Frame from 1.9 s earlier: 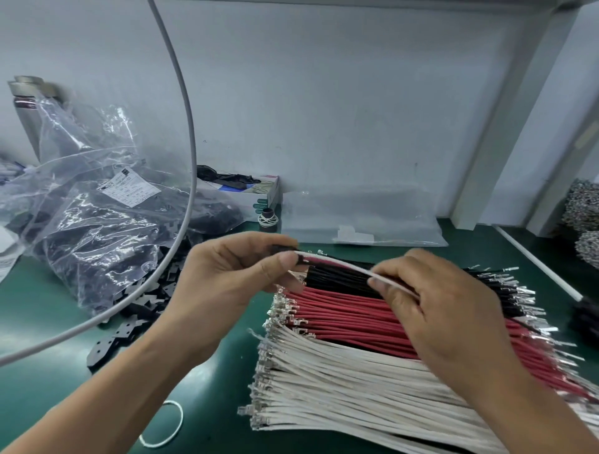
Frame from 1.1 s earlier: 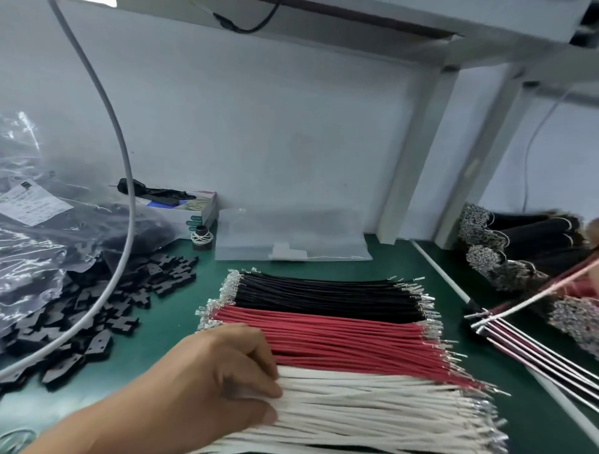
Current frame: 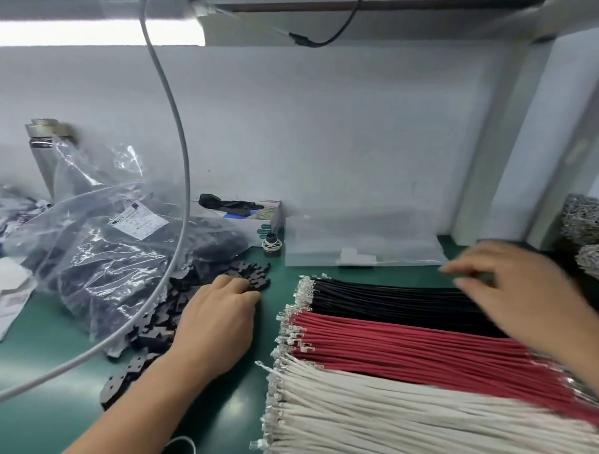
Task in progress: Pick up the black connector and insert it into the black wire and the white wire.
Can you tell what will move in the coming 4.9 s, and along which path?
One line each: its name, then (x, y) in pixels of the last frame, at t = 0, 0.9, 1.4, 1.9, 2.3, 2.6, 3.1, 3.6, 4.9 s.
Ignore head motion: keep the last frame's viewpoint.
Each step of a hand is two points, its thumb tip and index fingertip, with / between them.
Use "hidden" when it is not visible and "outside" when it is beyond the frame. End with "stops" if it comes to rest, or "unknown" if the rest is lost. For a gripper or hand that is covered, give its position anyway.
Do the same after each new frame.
black connector: hidden (259, 279) (299, 301) (310, 306) (311, 315) (310, 316) (314, 316) (313, 321) (290, 292)
black wire: hidden (357, 243) (367, 299) (355, 309) (348, 315) (345, 317) (340, 318) (339, 320) (339, 298)

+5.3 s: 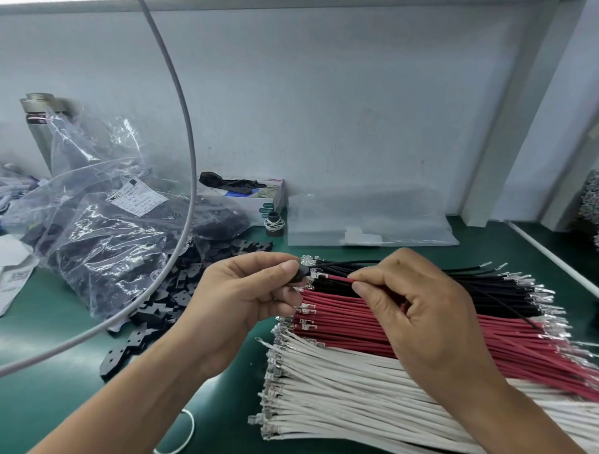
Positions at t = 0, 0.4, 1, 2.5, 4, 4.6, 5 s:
black connector: (300, 273) (304, 277) (314, 294) (297, 284) (296, 276) (306, 290) (307, 286)
black wire: (344, 272) (346, 279) (352, 294) (398, 304) hidden hidden hidden
red wire: (343, 279) (345, 286) (350, 303) (389, 306) (336, 288) (333, 300) hidden
white wire: hidden hidden hidden hidden (341, 285) (332, 294) (335, 292)
left hand: (294, 272)/(302, 269) (298, 268)/(309, 273) (311, 281)/(316, 289) (313, 296)/(313, 282) (304, 290)/(312, 270) (314, 303)/(321, 288) (310, 291)/(321, 285)
right hand: (359, 283)/(349, 282) (363, 290)/(360, 304) (362, 302)/(370, 320) (318, 379)/(323, 360) (360, 282)/(365, 295) (343, 297)/(346, 309) (347, 289)/(352, 306)

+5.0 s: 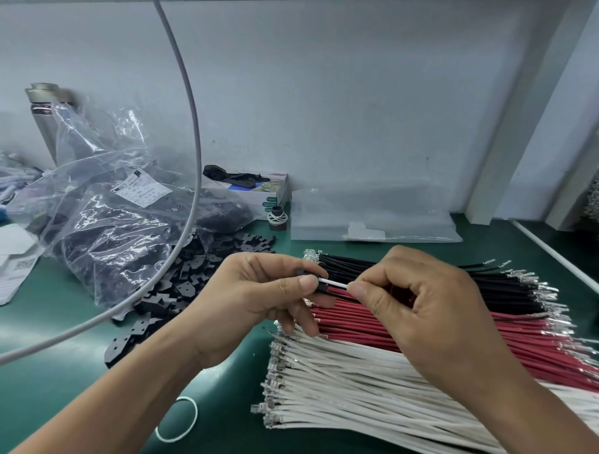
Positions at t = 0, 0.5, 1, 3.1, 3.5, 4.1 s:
left hand: (314, 283)/(324, 277) (319, 294)/(323, 287) (320, 295)/(326, 292) unknown

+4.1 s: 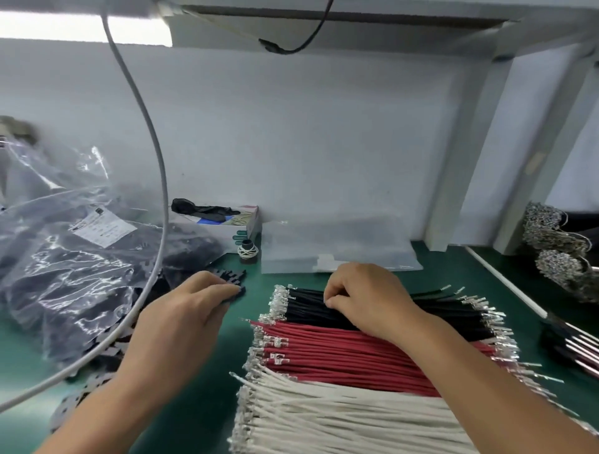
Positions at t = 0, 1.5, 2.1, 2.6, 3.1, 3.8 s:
black connector: (236, 292) (277, 312) (280, 319) (280, 326) (290, 332) (261, 303)
black wire: hidden (322, 307) (329, 319) (323, 326) (313, 332) (363, 317)
left hand: (226, 314)/(237, 299) (283, 333)/(283, 306) (286, 339)/(287, 310) (289, 345)/(289, 315) (295, 352)/(298, 322) (270, 311)/(266, 295)
right hand: (326, 296)/(324, 303) (333, 312)/(328, 306) (342, 325)/(337, 320) (334, 333)/(328, 330) (318, 336)/(321, 340) (327, 358)/(325, 360)

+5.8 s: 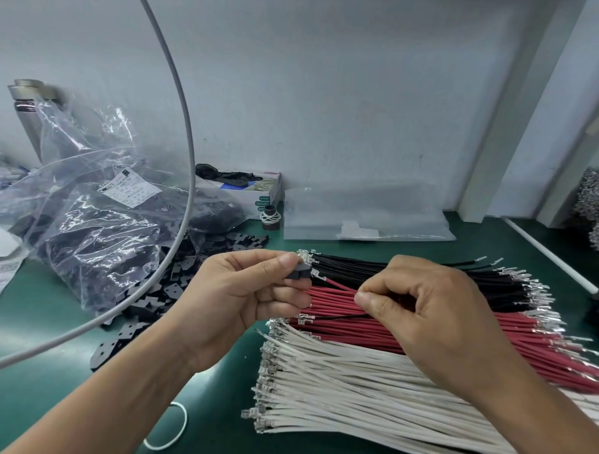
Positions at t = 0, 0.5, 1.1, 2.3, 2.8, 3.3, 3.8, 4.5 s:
black connector: (300, 271) (299, 272) (298, 273) (303, 279) (300, 292) (305, 295) (283, 267) (290, 274)
black wire: hidden hidden hidden hidden hidden hidden (398, 293) (335, 288)
red wire: (344, 287) (346, 290) (347, 288) (336, 291) (328, 298) (329, 300) (407, 292) (335, 281)
left hand: (303, 263)/(307, 265) (293, 261)/(306, 267) (290, 260)/(304, 268) (302, 265)/(311, 276) (324, 303)/(324, 298) (329, 306)/(336, 301) (293, 277)/(304, 262) (302, 288)/(309, 271)
right hand: (360, 295)/(360, 309) (361, 301)/(363, 313) (362, 298)/(363, 311) (350, 293)/(350, 311) (337, 299)/(338, 312) (332, 294)/(335, 315) (297, 377)/(315, 349) (355, 286)/(351, 299)

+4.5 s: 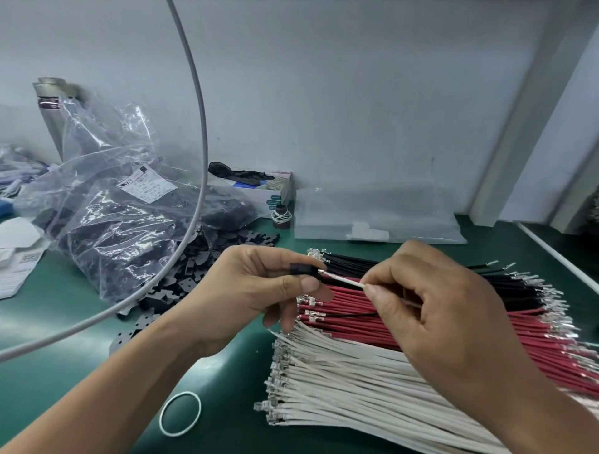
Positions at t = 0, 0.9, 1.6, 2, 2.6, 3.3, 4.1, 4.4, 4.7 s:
black connector: (303, 271) (311, 285) (309, 259) (425, 35) outside hidden hidden hidden hidden
black wire: (348, 286) hidden hidden (471, 130) hidden hidden hidden hidden hidden
red wire: (348, 279) hidden hidden (480, 124) hidden hidden hidden hidden hidden
white wire: (352, 282) (341, 290) (338, 266) (517, 151) outside hidden hidden hidden hidden
black wire: (367, 316) (367, 316) (367, 316) (367, 316) (367, 316) (367, 316) (375, 273) (368, 278) (366, 282)
left hand: (316, 284)/(322, 269) (325, 297)/(336, 288) (318, 270)/(325, 262) (256, 260)/(261, 242) (277, 282)/(240, 273) (241, 278)/(250, 271) (318, 286)/(319, 256) (327, 293)/(327, 267) (326, 294)/(330, 265)
right hand: (368, 284)/(365, 296) (353, 288)/(349, 296) (357, 263)/(357, 270) (504, 165)/(473, 178) outside (359, 320)/(356, 308) (387, 279)/(378, 275) (379, 283)/(369, 282) (377, 284)/(365, 284)

